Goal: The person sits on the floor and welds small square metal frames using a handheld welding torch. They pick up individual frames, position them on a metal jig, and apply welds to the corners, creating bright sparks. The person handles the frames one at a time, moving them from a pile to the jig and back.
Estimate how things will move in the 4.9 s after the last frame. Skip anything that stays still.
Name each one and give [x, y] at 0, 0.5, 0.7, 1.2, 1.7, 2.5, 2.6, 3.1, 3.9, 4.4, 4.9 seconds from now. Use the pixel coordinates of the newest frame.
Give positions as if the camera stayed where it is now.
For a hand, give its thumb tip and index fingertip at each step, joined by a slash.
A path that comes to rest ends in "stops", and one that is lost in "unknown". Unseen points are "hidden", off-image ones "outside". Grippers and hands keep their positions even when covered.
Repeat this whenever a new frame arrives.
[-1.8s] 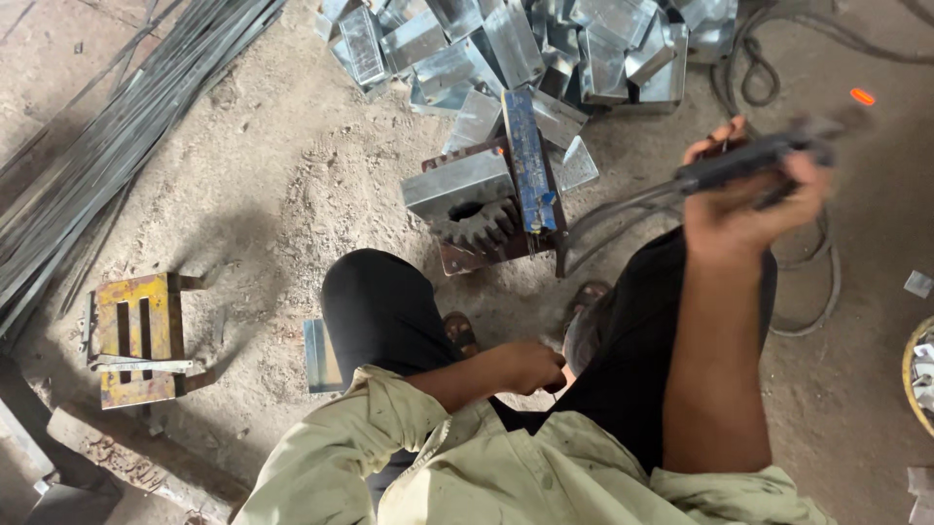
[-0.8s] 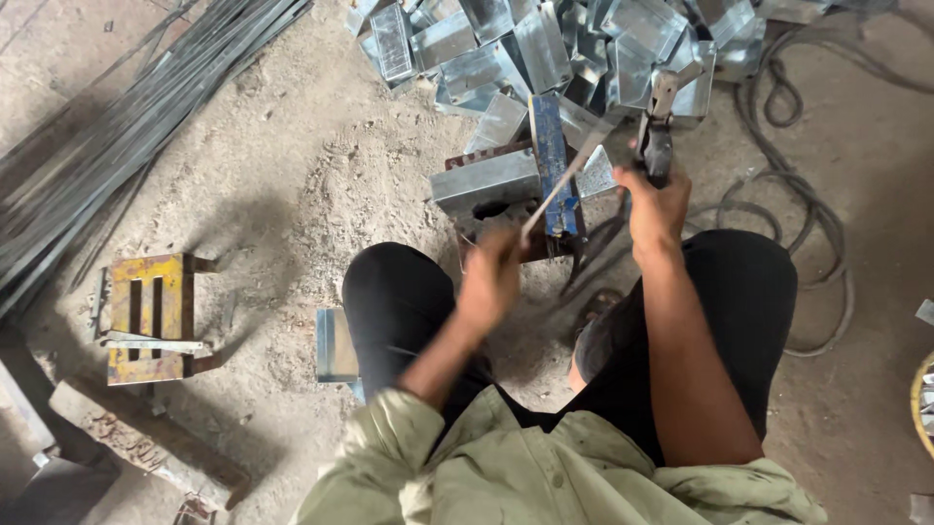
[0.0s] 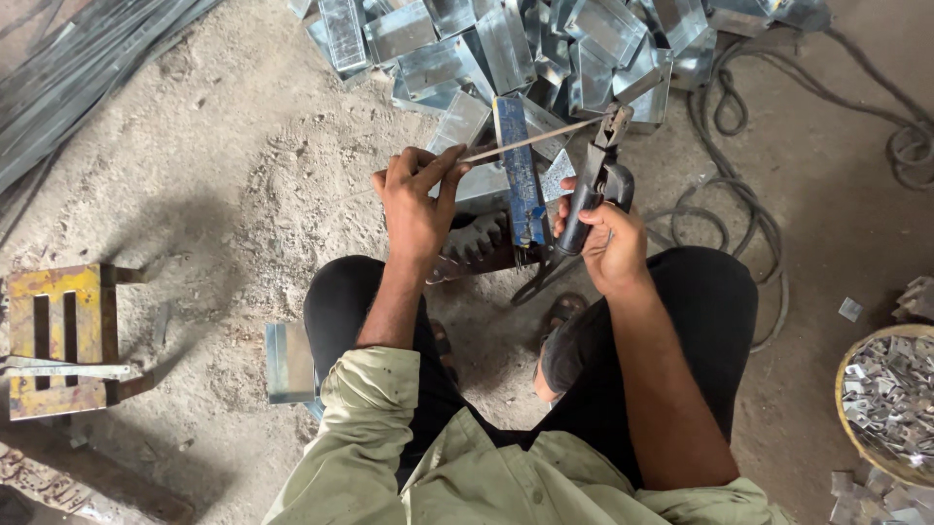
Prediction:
black welding electrode holder: [595, 175] [605, 170] [598, 172] [575, 196] [685, 204] [677, 297] [667, 314] [642, 312] [650, 314] [650, 315] [708, 286]
thin welding rod: [467, 159] [447, 158] [445, 160] [443, 146] [672, 69] [590, 186] [583, 199] [569, 210] [583, 214] [576, 211] [617, 191]
galvanized metal box frame: [476, 185] [476, 185] [476, 185] [476, 185] [469, 187] [445, 156] [444, 156] [449, 156] stops
left hand: [466, 168]/[460, 146] [444, 166]/[446, 136] [444, 168]/[446, 136] [420, 151]/[422, 127] [458, 178]/[449, 173] [450, 153]/[446, 153] [450, 152]/[447, 155] [414, 174]/[409, 173] [400, 159]/[383, 145] [411, 159]/[395, 140] [453, 189]/[447, 151]
right hand: [589, 213]/[569, 186] [588, 206]/[588, 186] [583, 205]/[586, 196] [551, 234]/[556, 203] [681, 194]/[671, 186] [612, 317]/[686, 270] [606, 331]/[684, 278] [591, 330]/[659, 276] [597, 332]/[667, 278] [598, 332]/[665, 281] [657, 310]/[697, 287]

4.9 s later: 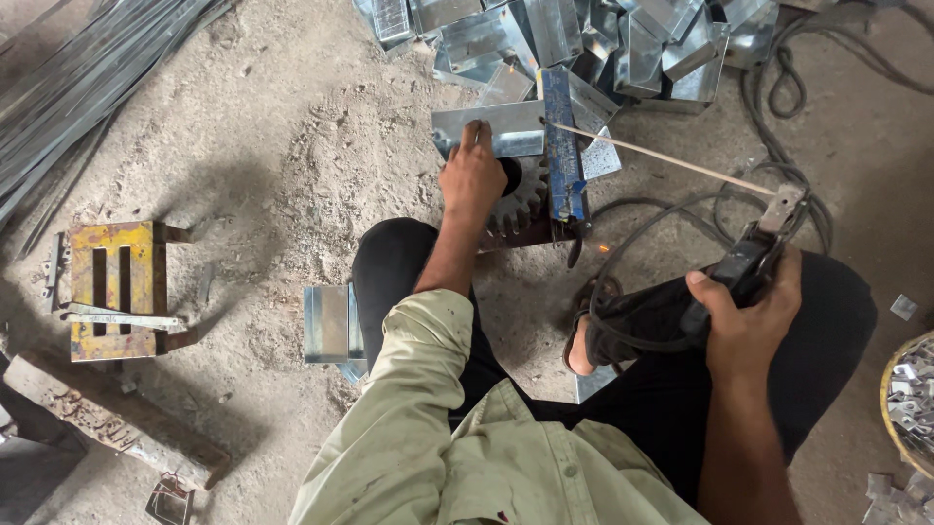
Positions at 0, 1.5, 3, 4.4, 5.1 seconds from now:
black welding electrode holder: [752, 255] [690, 291] [708, 294] [772, 289] [770, 285]
thin welding rod: [660, 157] [613, 182] [639, 181] [703, 142] [698, 148]
left hand: [486, 161]/[482, 122] [456, 132]/[459, 111] [452, 127]/[451, 101] [463, 131]/[470, 140] [493, 163]/[499, 150]
right hand: [696, 279]/[739, 257] [635, 307]/[708, 249] [645, 310]/[729, 255] [687, 297]/[792, 263] [690, 298]/[780, 269]

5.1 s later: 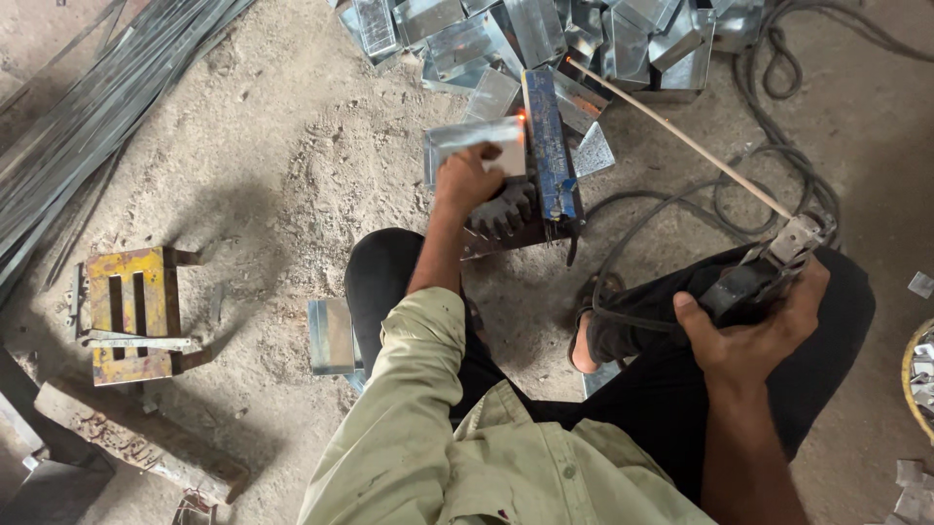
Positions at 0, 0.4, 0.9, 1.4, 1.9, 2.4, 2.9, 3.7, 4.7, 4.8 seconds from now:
black welding electrode holder: [762, 273] [736, 277] [692, 279] [694, 276] [691, 271] [693, 266] [719, 272] [679, 285] stops
thin welding rod: [679, 139] [658, 150] [616, 173] [619, 171] [624, 175] [619, 167] [642, 156] [600, 176] [598, 183] [598, 183]
left hand: [486, 166]/[492, 153] [480, 136]/[489, 123] [470, 121]/[471, 99] [443, 124]/[443, 99] [444, 122]/[444, 99] [443, 120]/[442, 95] [480, 123]/[452, 86] [458, 130]/[451, 128] [439, 155]/[441, 155] [439, 155]/[439, 155]
right hand: [682, 291]/[772, 256] [665, 291]/[745, 252] [635, 296]/[711, 239] [637, 291]/[714, 237] [634, 292]/[701, 241] [635, 294]/[697, 242] [654, 290]/[730, 249] [625, 304]/[700, 244] [622, 304]/[689, 250] [624, 306]/[681, 252]

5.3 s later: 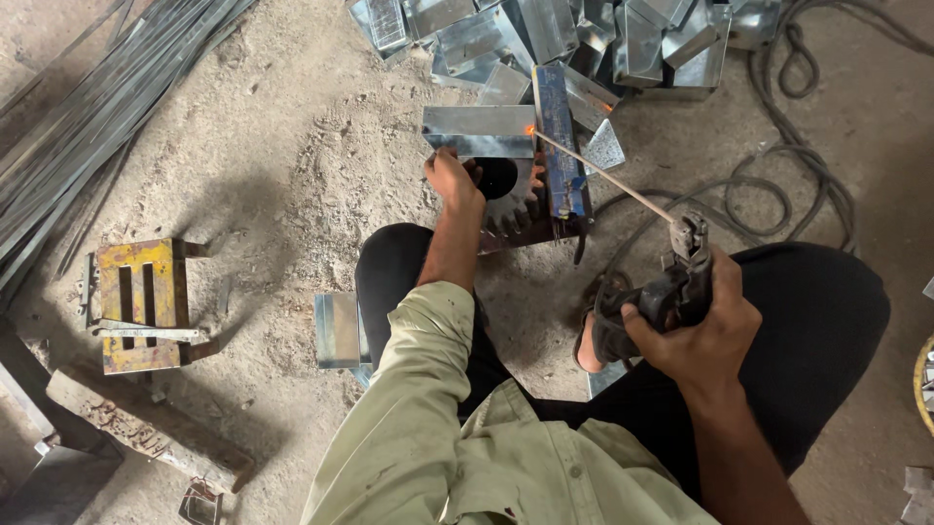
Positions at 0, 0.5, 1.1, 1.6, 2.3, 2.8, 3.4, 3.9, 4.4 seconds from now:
black welding electrode holder: [683, 280] [769, 252] [686, 280] [686, 280] [685, 275] [726, 281] [896, 319] [889, 323] [799, 257]
thin welding rod: [607, 178] [701, 148] [613, 175] [611, 178] [610, 176] [656, 155] outside [917, 107] hidden
galvanized metal box frame: [479, 131] [478, 128] [481, 129] [481, 129] [481, 129] [481, 129] [472, 128] [520, 53] outside
left hand: [448, 151]/[446, 150] [463, 145]/[451, 130] [408, 134]/[396, 126] [409, 134]/[396, 126] [409, 129]/[392, 120] [425, 145]/[427, 152] [453, 95]/[432, 93] [389, 78]/[385, 63] [386, 344]/[369, 334]
right hand: [627, 297]/[697, 241] [699, 271]/[771, 237] [629, 298]/[707, 242] [628, 298]/[703, 240] [630, 301]/[691, 251] [659, 291]/[746, 252] [824, 299]/outside [828, 308]/[933, 289] [806, 243]/[808, 249]

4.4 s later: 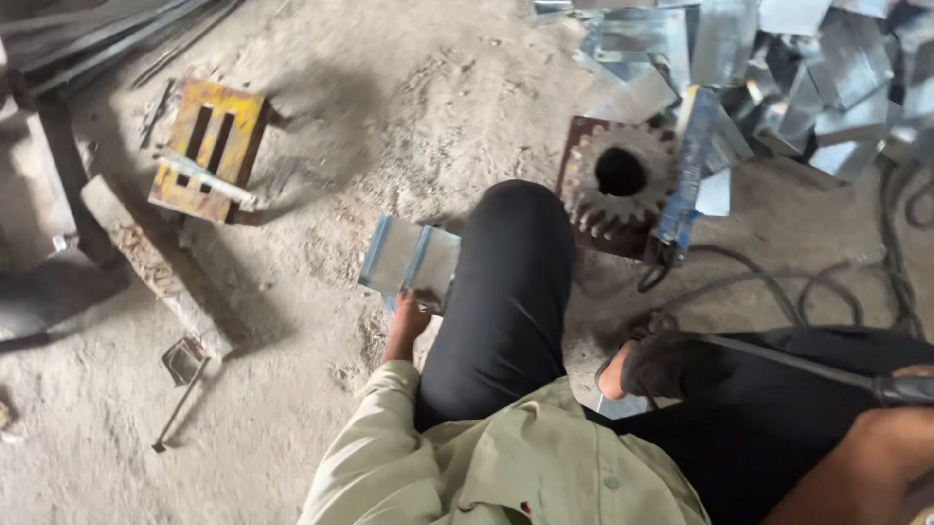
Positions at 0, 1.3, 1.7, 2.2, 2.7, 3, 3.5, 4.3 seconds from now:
black welding electrode holder: [905, 388] [886, 326] [877, 334] [886, 331] [884, 325] [893, 331] [857, 331] [843, 330]
thin welding rod: hidden [857, 192] [827, 203] [835, 204] [832, 203] [835, 203] [815, 212] [805, 210]
galvanized metal box frame: [435, 268] [626, 165] [638, 150] [643, 154] [643, 154] [643, 154] [634, 165] [622, 153]
left hand: [435, 302]/[421, 286] [633, 134]/[617, 145] [636, 127]/[619, 126] [603, 73]/[597, 76] [599, 73]/[595, 75] [599, 79]/[596, 84] [597, 128]/[594, 121] [518, 117]/[519, 105]
right hand: [921, 377]/[918, 384] [797, 323]/outside [787, 333]/[927, 326] [804, 333]/outside [801, 327]/outside [825, 325]/outside [782, 331]/[900, 322] [774, 329]/[893, 321]

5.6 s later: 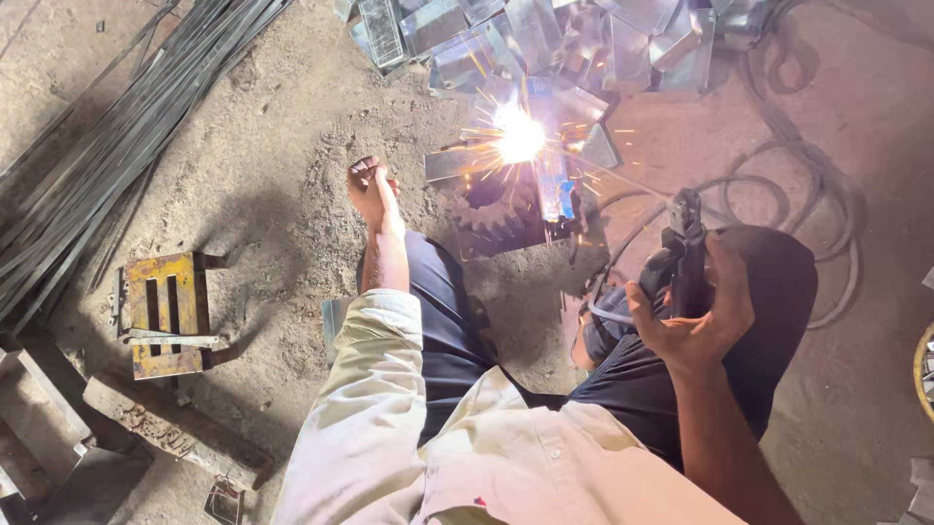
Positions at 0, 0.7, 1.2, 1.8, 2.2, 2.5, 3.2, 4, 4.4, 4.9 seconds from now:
black welding electrode holder: [680, 255] [723, 256] [716, 249] [651, 252] [643, 251] [651, 247] [635, 244] [662, 250] [672, 250] [654, 248]
thin welding rod: [609, 174] [643, 146] [641, 141] [569, 161] [564, 162] [585, 164] [562, 161] [585, 155] [594, 151] [576, 155]
galvanized metal box frame: [473, 162] [473, 162] [486, 153] [465, 141] [468, 138] [468, 142] [468, 151] [468, 142] [473, 140] [468, 149]
left hand: [382, 168]/[374, 160] [410, 145]/[397, 129] [490, 172]/[472, 142] [461, 136]/[463, 145] [458, 134]/[461, 147] [404, 156]/[412, 161] [386, 164]/[391, 162] [464, 131]/[467, 132] [478, 164]/[489, 153] [469, 133]/[475, 111]
right hand: [631, 282]/[708, 235] [659, 273]/[759, 244] [661, 264]/[756, 232] [609, 276]/[680, 228] [599, 276]/[668, 226] [606, 272]/[672, 227] [595, 275]/[657, 221] [620, 274]/[702, 232] [625, 272]/[709, 229] [609, 272]/[685, 224]

